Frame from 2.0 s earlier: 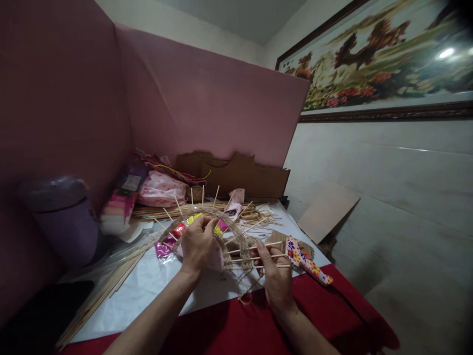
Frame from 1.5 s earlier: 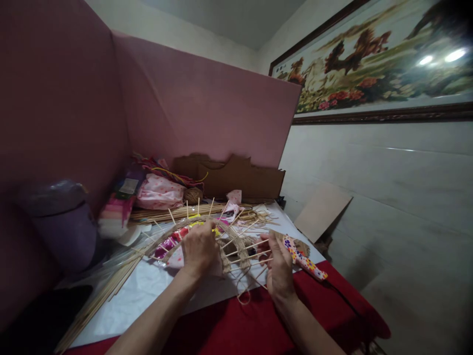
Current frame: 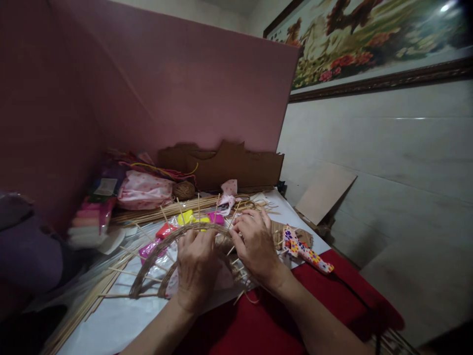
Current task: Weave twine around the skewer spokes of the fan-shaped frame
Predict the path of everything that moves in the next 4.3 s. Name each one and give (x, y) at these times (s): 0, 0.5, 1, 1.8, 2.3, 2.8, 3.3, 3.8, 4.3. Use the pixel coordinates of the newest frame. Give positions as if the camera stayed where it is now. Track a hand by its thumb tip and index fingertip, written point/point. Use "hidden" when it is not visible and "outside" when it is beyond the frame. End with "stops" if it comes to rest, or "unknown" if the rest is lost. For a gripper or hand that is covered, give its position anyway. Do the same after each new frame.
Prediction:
fan-shaped skewer and twine frame: (191, 252) (192, 251) (193, 248) (191, 248) (193, 246) (199, 246) stops
floral-patterned hot glue gun: (303, 251) (303, 251) (303, 251) (303, 251) (303, 251) (298, 243) (305, 238) (323, 229) hidden
left hand: (213, 239)/(218, 237) (215, 240)/(222, 235) (208, 245)/(224, 235) (210, 243)/(223, 234) (208, 242)/(224, 231) (212, 246)/(230, 240) stops
right hand: (232, 230)/(233, 234) (235, 230)/(232, 234) (233, 233)/(231, 238) (233, 236)/(228, 237) (230, 236)/(227, 238) (296, 244)/(295, 235) (308, 248)/(300, 234) (314, 235)/(305, 247) unknown

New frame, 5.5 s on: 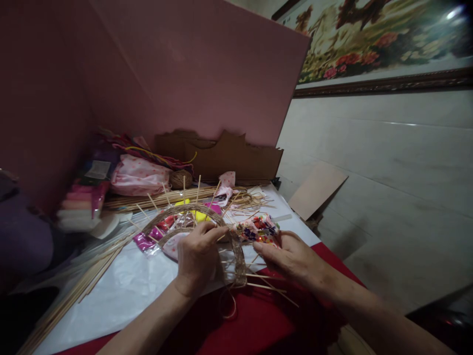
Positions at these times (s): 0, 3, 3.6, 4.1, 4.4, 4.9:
floral-patterned hot glue gun: (261, 231) (275, 229) (303, 238) (306, 220) (292, 236) (302, 246)
right hand: (256, 242)/(270, 258) (272, 245)/(268, 252) (291, 241)/(287, 253) (301, 227)/(302, 229) (302, 241)/(297, 233) (245, 241)/(243, 241)

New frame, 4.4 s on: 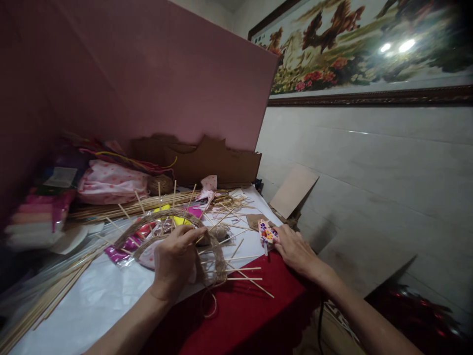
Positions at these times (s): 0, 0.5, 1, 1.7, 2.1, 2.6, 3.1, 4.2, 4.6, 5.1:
left hand: (190, 238)/(206, 230) (187, 239)/(206, 230) (190, 234)/(195, 231) (190, 240)/(205, 236) (191, 241)/(209, 235) (192, 240)/(210, 233) (190, 241)/(210, 233) (195, 241)/(214, 233) (195, 241)/(212, 235) (197, 241)/(212, 236)
right hand: (278, 238)/(274, 231) (223, 242)/(221, 242) (213, 238)/(217, 238) (218, 232)/(219, 236) (220, 231)/(222, 236) (219, 233)/(219, 235) (218, 234)/(216, 234) (220, 231)/(221, 236) stops

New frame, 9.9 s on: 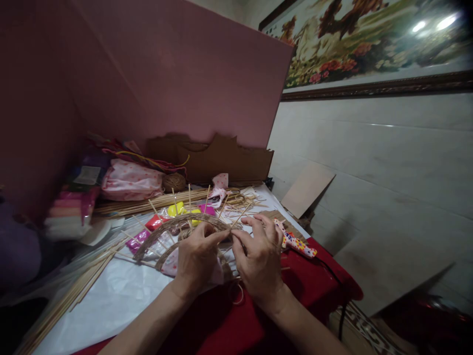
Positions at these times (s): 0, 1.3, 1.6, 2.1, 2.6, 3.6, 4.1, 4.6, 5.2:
right hand: (236, 234)/(232, 234) (235, 232)/(234, 234) (236, 231)/(235, 235) (237, 231)/(234, 234) (245, 228)/(239, 225) (243, 235)/(235, 227) (243, 236)/(234, 226) (247, 236)/(240, 225) (253, 243)/(239, 230)

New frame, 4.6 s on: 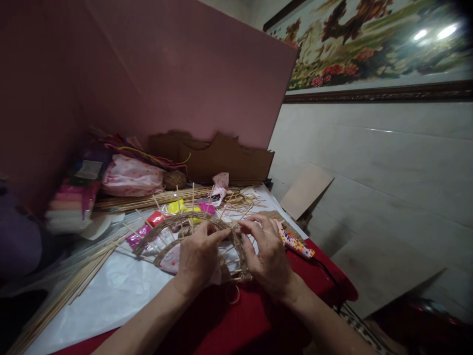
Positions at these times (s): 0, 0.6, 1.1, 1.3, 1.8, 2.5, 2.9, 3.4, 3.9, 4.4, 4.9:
left hand: (209, 237)/(229, 232) (208, 238)/(229, 231) (210, 238)/(230, 233) (212, 237)/(230, 232) (215, 238)/(233, 232) (223, 238)/(234, 233) (217, 237)/(234, 230) (211, 236)/(223, 228) (210, 235)/(220, 223) (209, 231)/(216, 221) (198, 220)/(201, 205)
right hand: (248, 234)/(241, 223) (253, 241)/(240, 228) (248, 233)/(241, 224) (244, 234)/(238, 223) (240, 234)/(235, 222) (238, 236)/(234, 224) (239, 232)/(235, 220) (243, 226)/(237, 216) (243, 233)/(237, 220) (262, 234)/(260, 225) (270, 263)/(266, 266)

